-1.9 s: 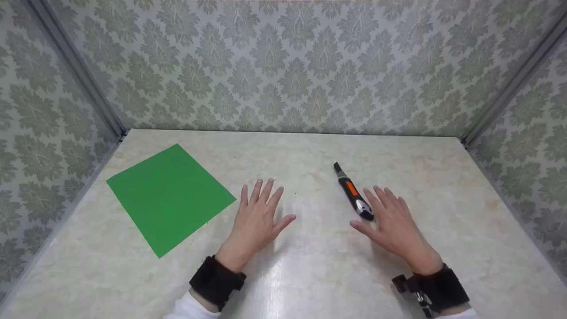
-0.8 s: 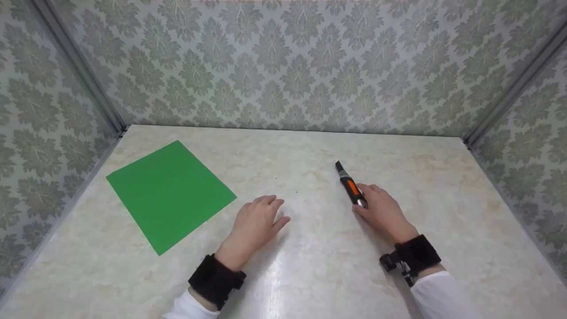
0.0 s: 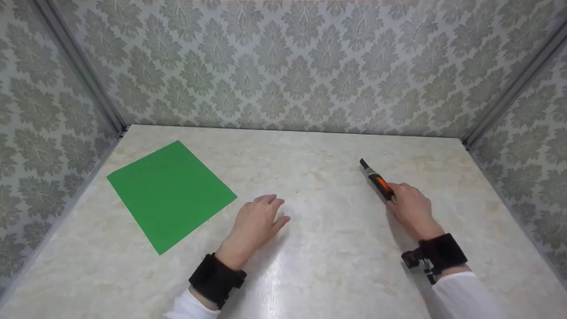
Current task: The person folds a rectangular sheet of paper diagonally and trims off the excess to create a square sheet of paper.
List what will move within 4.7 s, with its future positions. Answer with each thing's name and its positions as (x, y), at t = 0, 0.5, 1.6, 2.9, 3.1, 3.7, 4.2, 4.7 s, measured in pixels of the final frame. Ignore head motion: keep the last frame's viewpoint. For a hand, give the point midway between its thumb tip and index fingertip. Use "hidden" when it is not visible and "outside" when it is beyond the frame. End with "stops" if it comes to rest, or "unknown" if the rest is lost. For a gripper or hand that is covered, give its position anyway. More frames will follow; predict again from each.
black and orange utility knife: (382, 185) (434, 190) (436, 194) (439, 198) stops
green sheet of paper: (171, 194) (171, 194) (171, 194) (185, 186) (203, 190) (263, 212) (283, 208) (287, 211)
left hand: (280, 208) (277, 204) (262, 198) (219, 199) (235, 203) (299, 247) (308, 246) (308, 238)
right hand: (384, 191) (430, 200) (426, 193) (341, 214) (338, 217) (318, 230) (329, 229) (334, 224)

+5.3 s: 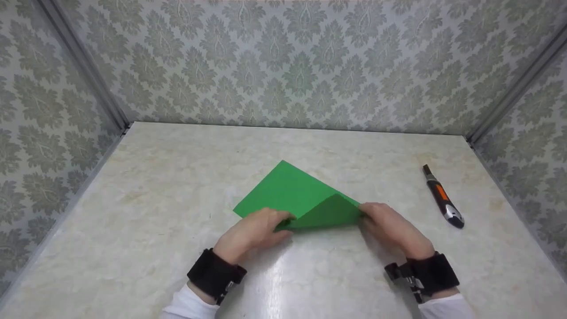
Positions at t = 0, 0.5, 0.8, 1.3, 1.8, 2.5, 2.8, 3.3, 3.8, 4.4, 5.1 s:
left hand: (288, 226) (294, 209) (294, 222) (293, 224) (290, 221) (287, 220) (286, 220) (289, 220) (289, 222) (295, 229) (302, 244)
right hand: (354, 218) (355, 205) (333, 212) (317, 235) stops

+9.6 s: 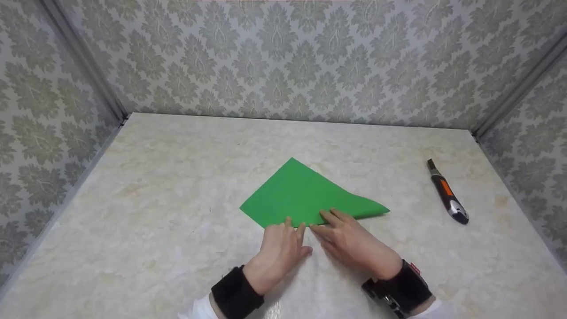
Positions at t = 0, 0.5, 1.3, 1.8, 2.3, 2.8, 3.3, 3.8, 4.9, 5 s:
left hand: (303, 235) (303, 236) (303, 236) (303, 236) (303, 236) (303, 236) (302, 236) (301, 236) (276, 207) (272, 205)
right hand: (312, 231) (319, 231) (353, 226) (373, 224) (381, 223) (385, 223) (387, 223) (386, 222) (383, 211) (377, 209)

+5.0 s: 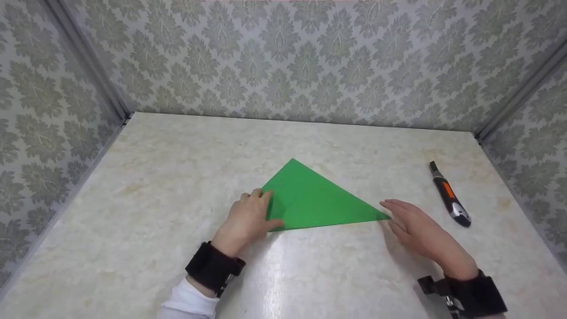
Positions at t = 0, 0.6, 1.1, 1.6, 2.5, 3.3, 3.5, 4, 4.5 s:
green sheet of paper: (307, 198) (305, 198) (313, 197) (336, 199) (342, 191) (346, 205) (347, 206) (348, 209) (346, 211)
left hand: (273, 206) (266, 204) (275, 205) (292, 196) (283, 180) (281, 181) (277, 178) (276, 180) (283, 184)
right hand: (378, 211) (340, 201) (340, 195) (355, 174) (372, 174) (377, 177) (379, 178) (382, 181) (384, 182)

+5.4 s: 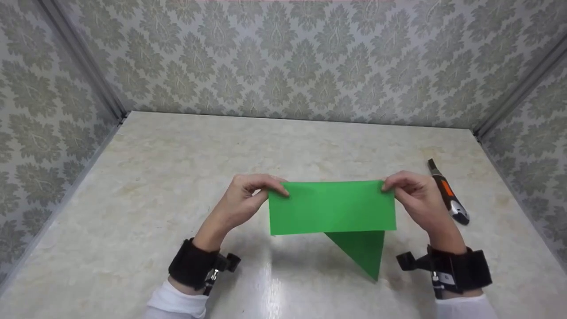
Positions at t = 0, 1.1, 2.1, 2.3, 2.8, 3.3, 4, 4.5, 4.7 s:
green sheet of paper: (339, 214) (344, 200) (339, 231) (341, 234) (342, 236) (340, 236) (346, 234) (348, 226) (348, 225)
left hand: (273, 189) (292, 189) (333, 230) (334, 234) (331, 235) (329, 227) (326, 226) (321, 229) (321, 227)
right hand: (381, 186) (373, 169) (333, 210) (331, 214) (332, 215) (339, 215) (350, 206) (360, 190) (363, 185)

